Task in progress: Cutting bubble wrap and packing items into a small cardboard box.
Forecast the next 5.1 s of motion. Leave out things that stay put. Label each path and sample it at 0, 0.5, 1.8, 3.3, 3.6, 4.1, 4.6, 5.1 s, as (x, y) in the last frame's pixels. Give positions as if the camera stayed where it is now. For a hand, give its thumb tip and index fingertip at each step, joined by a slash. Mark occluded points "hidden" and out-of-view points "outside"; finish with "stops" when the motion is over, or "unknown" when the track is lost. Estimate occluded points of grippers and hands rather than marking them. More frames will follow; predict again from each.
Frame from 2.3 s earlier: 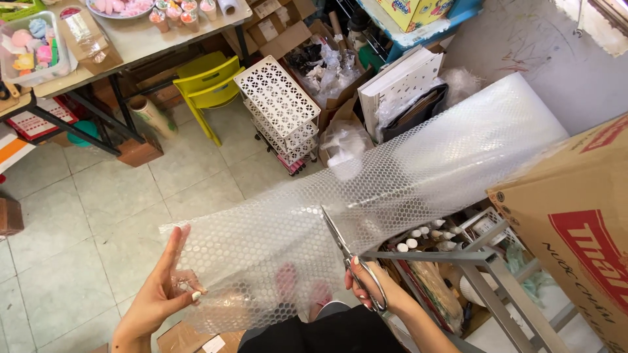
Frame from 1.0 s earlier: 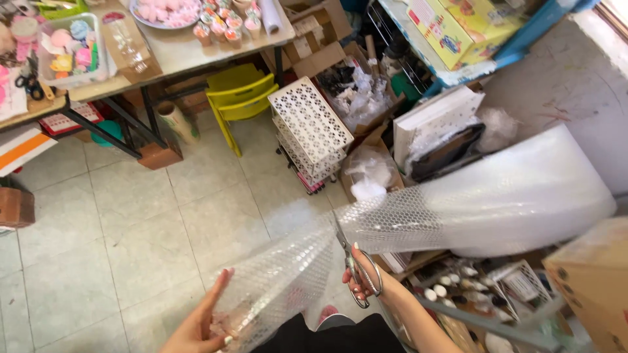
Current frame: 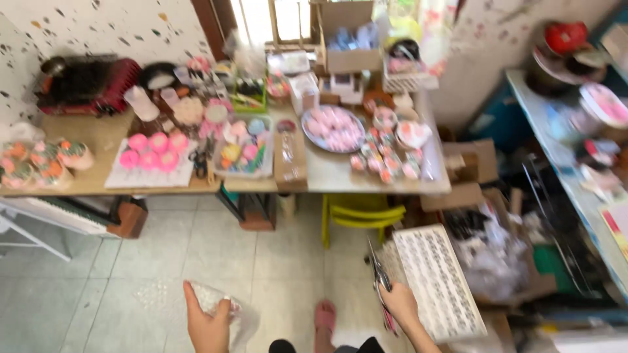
silver metal scissors: (379, 275) (345, 178) hidden (334, 141) stops
small brown cardboard box: (289, 157) (289, 157) (334, 176) (309, 168) (310, 170) (305, 161) stops
short bubble wrap sheet: (218, 309) (186, 195) (294, 168) (309, 178) (310, 180) (304, 170) (293, 180) (292, 185)
left hand: (225, 299)/(190, 280) (231, 186)/(218, 159) (316, 200)/(319, 187) (298, 180)/(299, 171) (300, 180)/(300, 169) (302, 175)/(302, 163) (275, 180)/(263, 181) (275, 164)/(272, 166)
right hand: (378, 282)/(387, 292) (346, 190)/(355, 187) (325, 182)/(351, 154) (329, 163)/(335, 153) (332, 166)/(337, 161) (322, 161)/(322, 158) (297, 181)/(316, 151) (301, 167)/(325, 143)

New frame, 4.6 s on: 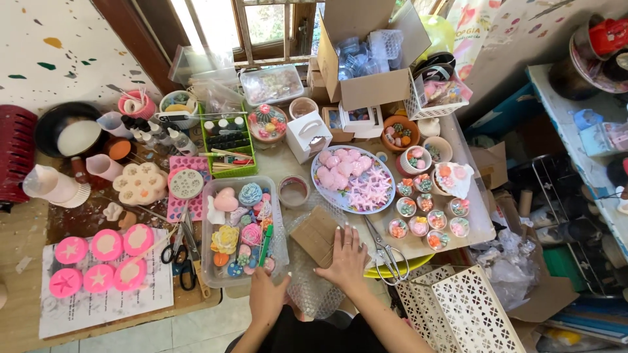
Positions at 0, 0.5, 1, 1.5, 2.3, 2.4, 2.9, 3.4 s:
small brown cardboard box: (322, 238) (331, 248) (334, 263) (329, 254) (332, 248) (331, 244) (332, 240) (335, 238)
short bubble wrap sheet: (314, 275) (308, 270) (309, 253) (310, 262) (348, 261) (350, 265) (352, 265) (355, 264)
left hand: (287, 274)/(269, 274) (278, 243)/(273, 244) (271, 249)/(268, 251) (296, 237)/(289, 227) (319, 250)/(312, 239) (324, 251)/(311, 231) (332, 274)/(319, 232) (340, 271)/(309, 225)
right hand: (317, 272)/(338, 227) (323, 258)/(350, 215) (326, 253)/(372, 238) (314, 238)/(360, 226) (328, 255)/(362, 233) (326, 252)/(361, 233) (390, 273)/(396, 253) (381, 272)/(387, 270)

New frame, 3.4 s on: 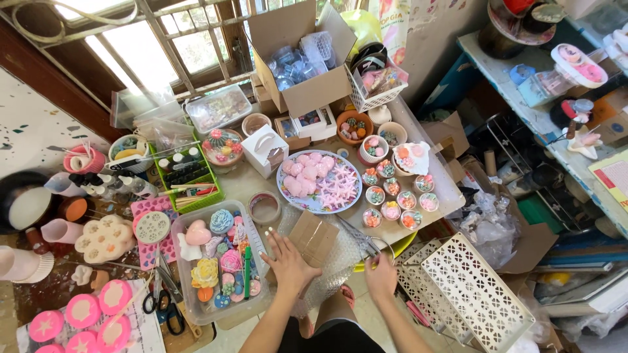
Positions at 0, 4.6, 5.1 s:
left hand: (321, 273)/(281, 237) outside outside

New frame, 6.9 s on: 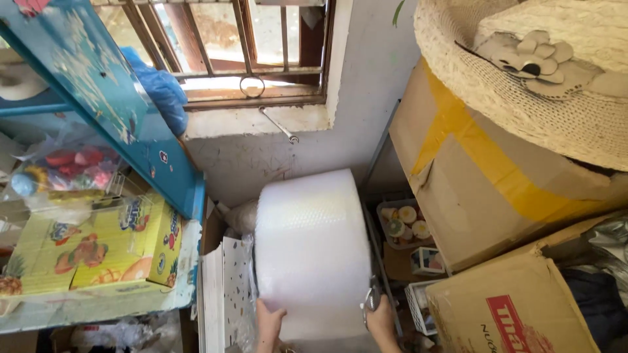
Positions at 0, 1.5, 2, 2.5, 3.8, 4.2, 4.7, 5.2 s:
silver metal scissors: (371, 294) hidden hidden outside outside outside outside outside
large bubble wrap roll: (312, 250) (347, 269) (351, 292) outside outside stops
left hand: (284, 305)/(269, 290) outside outside outside outside outside unknown

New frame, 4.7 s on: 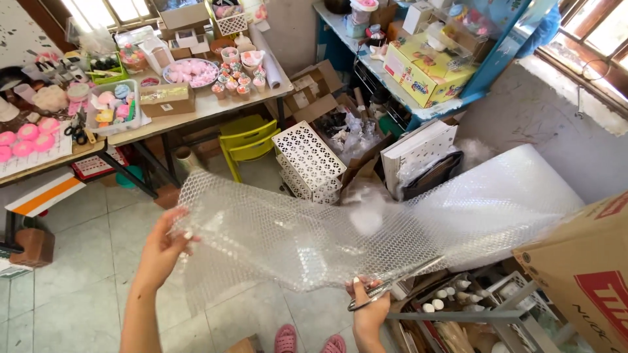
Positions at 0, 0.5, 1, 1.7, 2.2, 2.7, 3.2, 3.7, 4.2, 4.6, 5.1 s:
silver metal scissors: (388, 284) (399, 296) (392, 324) (397, 298) (392, 305) (396, 306) (392, 300) (397, 302) (409, 302) (411, 295) (411, 294)
long bubble wrap sheet: (280, 240) (266, 249) (263, 226) (250, 243) (245, 249) (254, 242) (251, 245) (262, 244) (254, 247) (249, 244) (249, 244)
left hand: (188, 236)/(183, 209) (168, 271)/(167, 209) (157, 264)/(152, 214) (146, 257)/(131, 215) (149, 257)/(137, 210) (150, 259)/(138, 213) (153, 259)/(143, 215) (163, 257)/(154, 213) (150, 252)/(139, 217) (143, 254)/(133, 219) (142, 254)/(133, 218)
right hand: (358, 281)/(370, 285) (367, 287)/(381, 291) (390, 335)/(381, 339) (405, 300)/(380, 297) (400, 305)/(378, 317) (404, 302)/(383, 319) (397, 301)/(381, 316) (405, 298)/(388, 320) (419, 296)/(394, 314) (418, 288)/(403, 311) (416, 291)/(402, 314)

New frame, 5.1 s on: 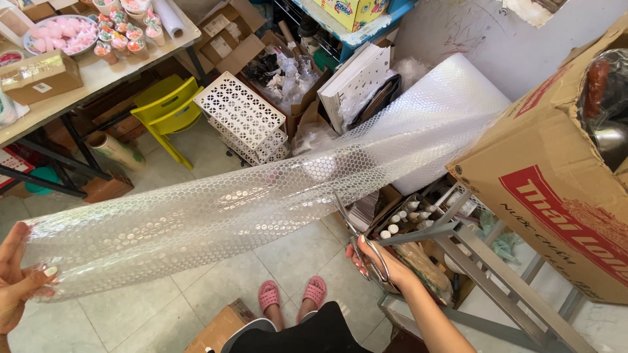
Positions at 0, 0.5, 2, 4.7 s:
silver metal scissors: (356, 238) (356, 242) (370, 249) (270, 153)
long bubble wrap sheet: (186, 227) (189, 227) (191, 264) hidden
left hand: (46, 272)/(17, 234) (57, 274)/(27, 235) (70, 324)/(35, 289) unknown
right hand: (360, 234)/(352, 259) (359, 239)/(360, 265) (378, 247)/(373, 275) (265, 151)/(276, 172)

